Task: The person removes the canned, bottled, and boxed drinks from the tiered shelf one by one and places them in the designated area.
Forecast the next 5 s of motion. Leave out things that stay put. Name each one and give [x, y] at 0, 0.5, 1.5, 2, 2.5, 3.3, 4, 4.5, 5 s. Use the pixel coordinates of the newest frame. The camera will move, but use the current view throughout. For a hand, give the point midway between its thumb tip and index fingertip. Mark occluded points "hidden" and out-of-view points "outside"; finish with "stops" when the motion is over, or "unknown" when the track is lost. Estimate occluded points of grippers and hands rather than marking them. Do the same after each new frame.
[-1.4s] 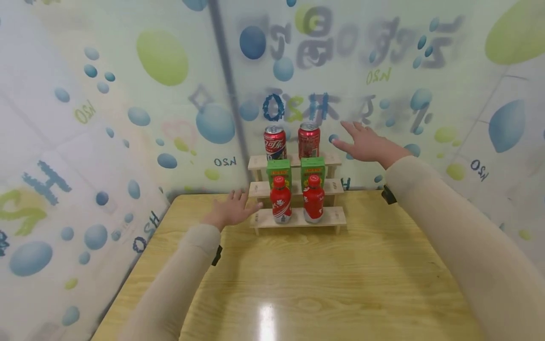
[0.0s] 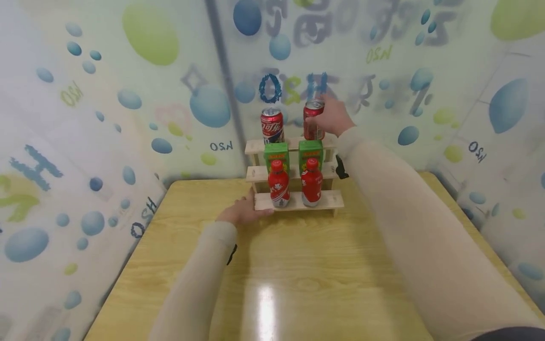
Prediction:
red soda can: [313, 120] [369, 125] [372, 171] [371, 174] stops
right hand: [308, 107] [365, 111] [370, 160] [369, 164] [369, 165] [371, 157] [296, 100] [270, 113] [263, 118]

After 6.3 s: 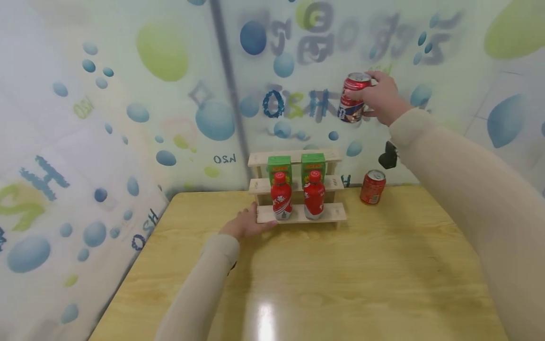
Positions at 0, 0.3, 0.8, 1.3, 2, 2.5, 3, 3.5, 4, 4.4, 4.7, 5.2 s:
red Coca-Cola can with dark graphic: [353, 98] [406, 120] [414, 170] [404, 183] [404, 186] stops
green drink carton: [313, 166] [313, 166] [313, 166] [313, 166] [313, 166] [313, 166] [313, 166] [313, 166] [313, 166] [313, 167] [313, 167] [324, 167]
right hand: [352, 80] [403, 104] [413, 157] [403, 171] [401, 173] [408, 169] [399, 130] [354, 127] [321, 145] [312, 160] [312, 162] [324, 156]

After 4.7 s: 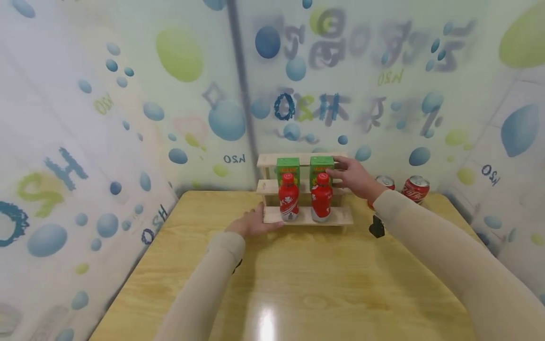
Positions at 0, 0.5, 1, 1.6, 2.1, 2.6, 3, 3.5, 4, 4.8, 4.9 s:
green drink carton: [322, 169] [333, 169] [348, 162] [362, 161] [388, 186] [388, 214] stops
right hand: [320, 165] [333, 159] [349, 151] [369, 149] [393, 175] [391, 208] stops

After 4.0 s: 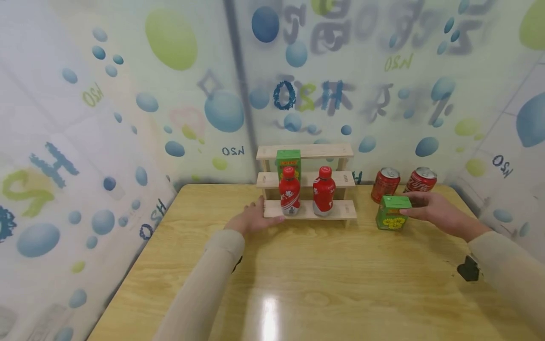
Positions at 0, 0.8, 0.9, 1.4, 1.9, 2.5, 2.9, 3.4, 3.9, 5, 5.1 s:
green drink carton: [289, 162] [289, 162] [289, 162] [289, 162] [289, 162] [289, 162] [289, 162] [288, 162] [292, 163] [434, 160] [445, 170]
right hand: [394, 203] [397, 203] [396, 202] [393, 184] [363, 157] [314, 145] [295, 148] [286, 157] [289, 157] [437, 146] [449, 157]

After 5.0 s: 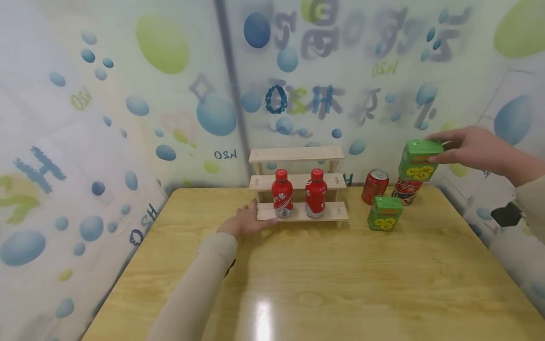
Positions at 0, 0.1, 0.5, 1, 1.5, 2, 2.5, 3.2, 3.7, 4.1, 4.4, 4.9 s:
green drink carton: [420, 161] [430, 171] [436, 198] [425, 209] [420, 213] [426, 212] stops
red drink bottle: [316, 193] [316, 193] [316, 193] [316, 193] [316, 193] [316, 193] [316, 193] [339, 198] [394, 221] [404, 235] [405, 238] [404, 240]
right hand: [422, 148] [433, 158] [440, 187] [429, 199] [422, 201] [375, 184] [311, 185] [336, 187] [393, 208] [404, 220] [404, 224] [404, 228]

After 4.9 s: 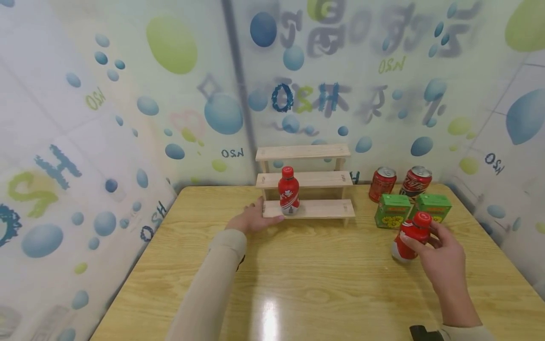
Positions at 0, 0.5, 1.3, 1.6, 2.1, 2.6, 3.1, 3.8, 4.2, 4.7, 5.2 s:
red drink bottle: [289, 191] [289, 191] [289, 191] [289, 191] [289, 191] [289, 191] [289, 192] [308, 207] [368, 211] [469, 191] [446, 226]
right hand: [411, 226] [406, 229] [403, 224] [402, 220] [370, 180] [294, 182] [281, 183] [299, 202] [362, 198] [470, 175] [447, 213]

